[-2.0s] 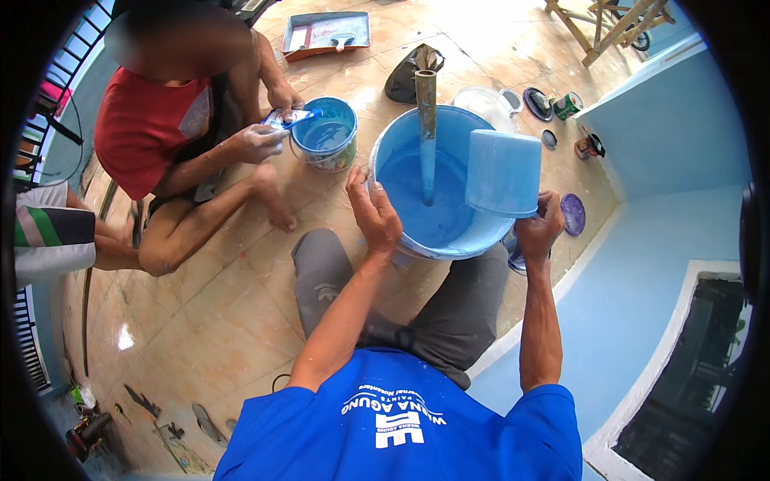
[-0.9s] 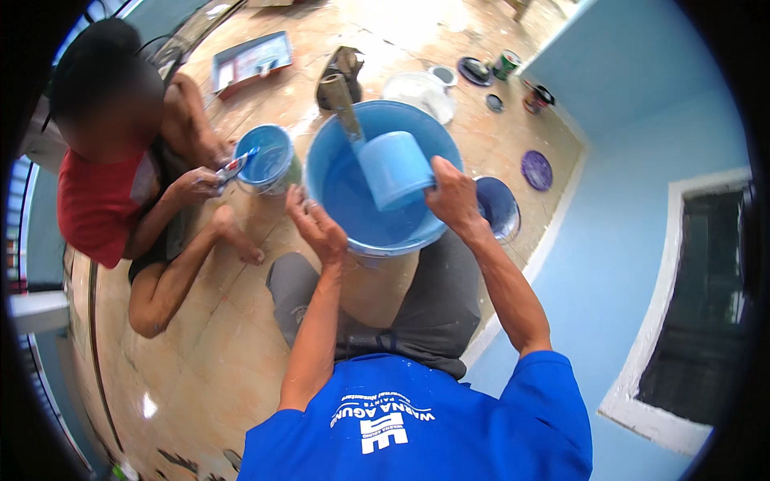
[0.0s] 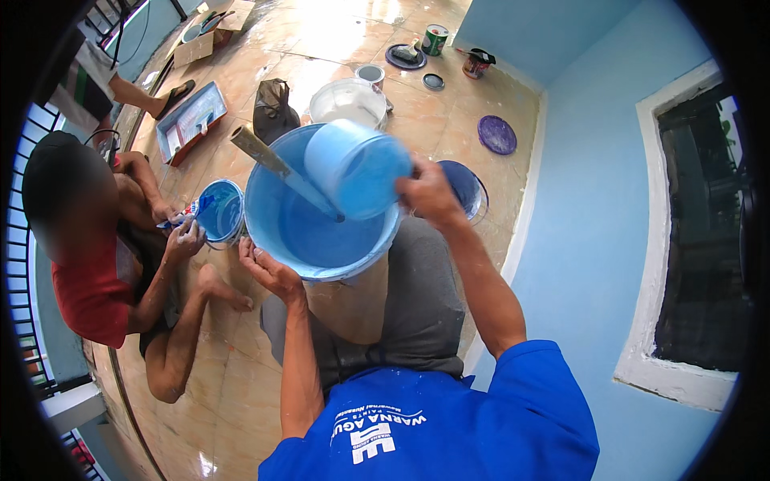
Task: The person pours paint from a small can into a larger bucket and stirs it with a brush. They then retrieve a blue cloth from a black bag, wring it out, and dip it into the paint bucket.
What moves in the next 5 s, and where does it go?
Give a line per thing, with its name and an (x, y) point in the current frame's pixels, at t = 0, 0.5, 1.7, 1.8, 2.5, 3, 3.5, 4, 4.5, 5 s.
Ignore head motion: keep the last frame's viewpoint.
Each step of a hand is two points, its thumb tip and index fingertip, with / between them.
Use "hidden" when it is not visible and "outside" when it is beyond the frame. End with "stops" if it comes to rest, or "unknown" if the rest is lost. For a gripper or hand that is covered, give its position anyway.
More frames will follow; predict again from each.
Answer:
light blue plastic dipper: (357, 168) (482, 185) (464, 189) (462, 190) (439, 204) (446, 202) stops
black plastic bag: (273, 109) (273, 109) (273, 109) (273, 109) (273, 109) (273, 109) (278, 112) (290, 124) (254, 124) (186, 215)
left hand: (257, 252)/(246, 238) (436, 215)/(439, 199) (431, 213)/(426, 211) (433, 217)/(427, 214) (436, 204)/(433, 200) (398, 307)/(405, 292) (255, 110)/(259, 97) (269, 131)/(270, 130) (234, 95)/(236, 96) (132, 185)/(133, 171)
right hand: (399, 184)/(398, 181) (500, 206)/(498, 205) (485, 203)/(483, 207) (483, 203)/(481, 207) (456, 200)/(458, 200) (469, 207)/(468, 201) (504, 236)/(511, 223) (511, 272)/(512, 264) (510, 260)/(507, 254) (515, 223)/(508, 215)

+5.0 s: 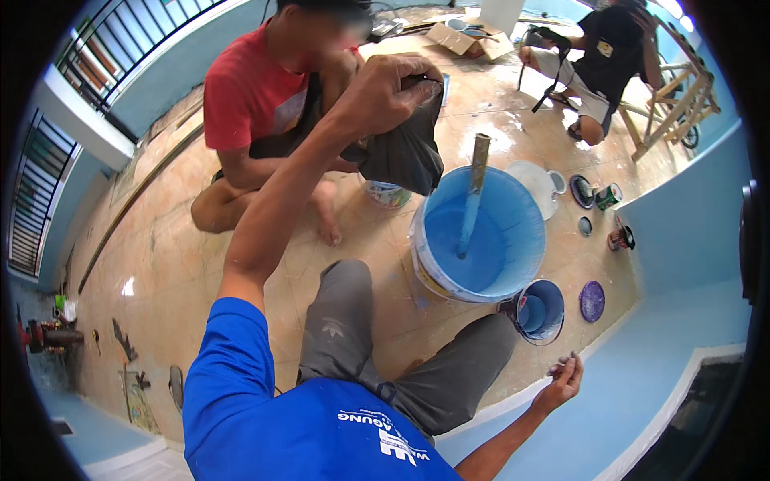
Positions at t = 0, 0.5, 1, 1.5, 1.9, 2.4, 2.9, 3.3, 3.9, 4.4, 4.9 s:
black plastic bag: (403, 142) (366, 248) (353, 277) (356, 277) (361, 276) (359, 274) (372, 264) (370, 272) (370, 282) (374, 290) (379, 285)
clear plastic pouch of blue paint: hidden hidden hidden hidden hidden (352, 283) (365, 267) (381, 252) (374, 278) (384, 283) (375, 280)
left hand: (431, 87)/(437, 80) (360, 252)/(364, 248) (336, 307)/(334, 302) (337, 301)/(333, 299) (349, 292)/(349, 292) (345, 291)/(342, 288) (346, 276)/(343, 269) (356, 279)/(349, 278) (353, 288)/(349, 286) (364, 276)/(367, 267) (356, 266)/(359, 272)
right hand: (572, 361)/(571, 353) (429, 277)/(427, 263) (363, 285)/(358, 284) (369, 279)/(365, 274) (368, 279)/(365, 274) (368, 284)/(366, 279) (357, 276)/(359, 273) (376, 259)/(381, 269) (393, 261)/(392, 275) (406, 256)/(402, 273) (413, 253)/(408, 271)

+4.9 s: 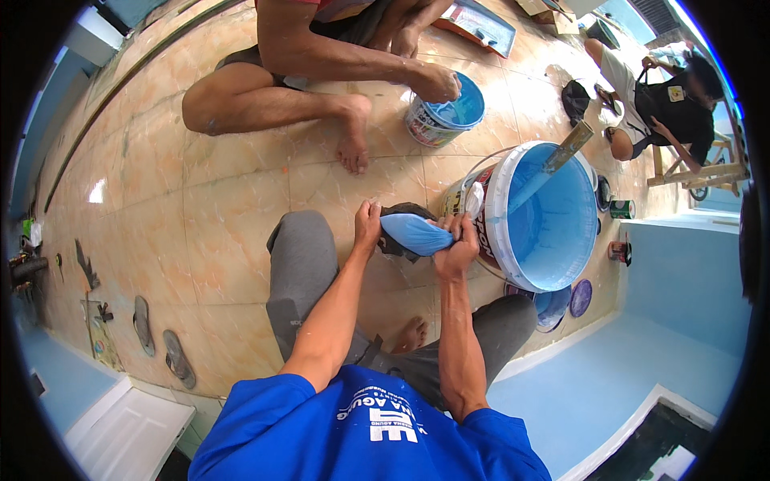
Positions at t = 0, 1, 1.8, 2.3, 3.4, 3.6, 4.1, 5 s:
black plastic bag: (403, 231) (379, 218) (324, 196) (325, 213) stops
clear plastic pouch of blue paint: (416, 233) (449, 268) (478, 242) (521, 209) (465, 244) (441, 264) (435, 270) (448, 264)
left hand: (378, 202)/(380, 211) (337, 210)/(336, 213) (292, 177)/(289, 176) (361, 191)/(373, 181) (415, 192)/(448, 187) (400, 215)/(427, 211) (391, 210)/(414, 217) (452, 239)/(455, 240)
right hand: (468, 213)/(458, 233) (529, 236)/(510, 270) (556, 206)/(530, 240) (624, 167)/(602, 202) (568, 252)/(552, 279) (534, 262)/(517, 288) (521, 297)/(503, 320) (449, 271)/(482, 240)

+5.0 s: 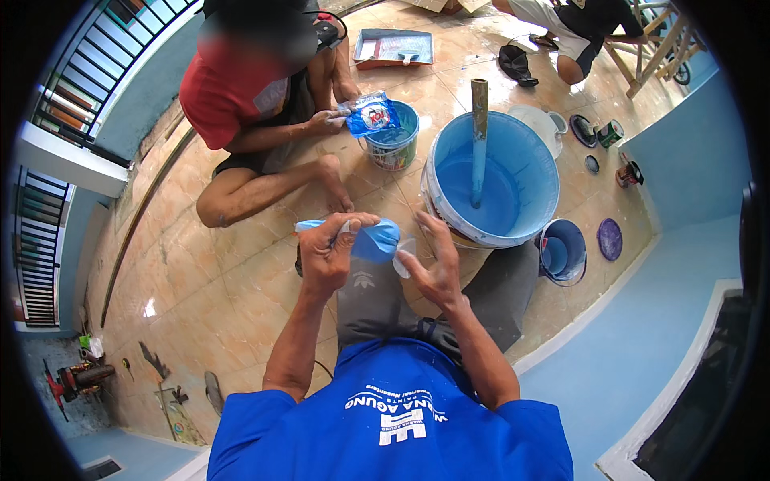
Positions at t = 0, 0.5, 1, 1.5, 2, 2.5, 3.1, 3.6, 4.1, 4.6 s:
clear plastic pouch of blue paint: (368, 240) (371, 274) (370, 269) (376, 269) (363, 267) (379, 275) (382, 273) (388, 273) (412, 272) (408, 291)
left hand: (357, 221)/(370, 223) (355, 231)/(369, 234) (355, 244)/(362, 241) (366, 244)/(366, 244) (361, 253)/(361, 251) (362, 280)/(361, 279) (380, 291)/(385, 287) (392, 295)/(401, 284) (408, 260)/(414, 262) (402, 280)/(411, 274)
right hand: (404, 254)/(419, 218) (361, 255)/(361, 255) (371, 256)/(366, 255) (375, 250)/(376, 248) (369, 259)/(374, 258) (369, 287)/(372, 286) (393, 298)/(399, 287) (405, 295)/(405, 286) (424, 264)/(438, 257) (415, 288)/(416, 273)

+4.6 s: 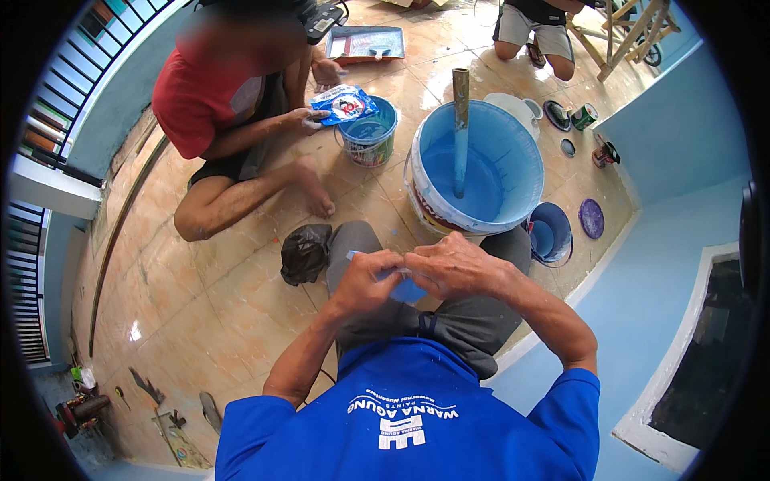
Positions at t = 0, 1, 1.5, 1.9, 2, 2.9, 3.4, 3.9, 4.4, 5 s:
clear plastic pouch of blue paint: (407, 286) (416, 294) (410, 280) (409, 283) (409, 276) (398, 224) (399, 244) (381, 256) stops
left hand: (399, 276)/(407, 269) (417, 291)/(424, 280) (423, 274)/(428, 275) (420, 259)/(424, 264) (418, 261)/(420, 260) (394, 248)/(403, 236) (387, 253)/(395, 251) (387, 243)/(390, 247) (381, 233)/(384, 236) (387, 238)/(393, 240)
right hand: (414, 282)/(414, 267) (424, 281)/(394, 262) (430, 267)/(442, 264) (429, 255)/(441, 262) (426, 260)/(436, 265) (408, 246)/(390, 223) (397, 258)/(403, 253) (392, 241)/(399, 246) (396, 231)/(404, 233) (393, 235)/(397, 236)

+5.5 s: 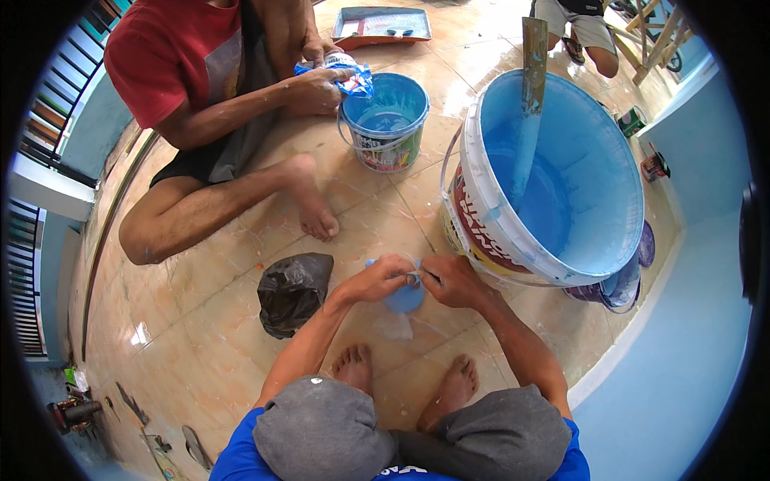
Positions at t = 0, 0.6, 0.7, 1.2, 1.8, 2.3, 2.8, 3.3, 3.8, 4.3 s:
clear plastic pouch of blue paint: (403, 292) (404, 294) (404, 293) (404, 294) (405, 293) (405, 295) (403, 295) (389, 295) (389, 316) (394, 317)
left hand: (408, 282)/(418, 277) (406, 281)/(416, 275) (408, 282)/(418, 275) (413, 283)/(421, 279) (409, 279)/(413, 281) (410, 283)/(411, 281) (400, 282)/(399, 279) (374, 282)/(374, 283) (377, 311)/(381, 311) (387, 313)/(392, 308)
right hand: (421, 277)/(428, 274) (423, 279)/(427, 275) (425, 277)/(428, 273) (424, 279)/(428, 275) (422, 276)/(430, 274) (420, 278)/(427, 278) (406, 275)/(415, 275) (381, 264)/(387, 265) (403, 237)/(411, 239) (400, 297)/(404, 298)

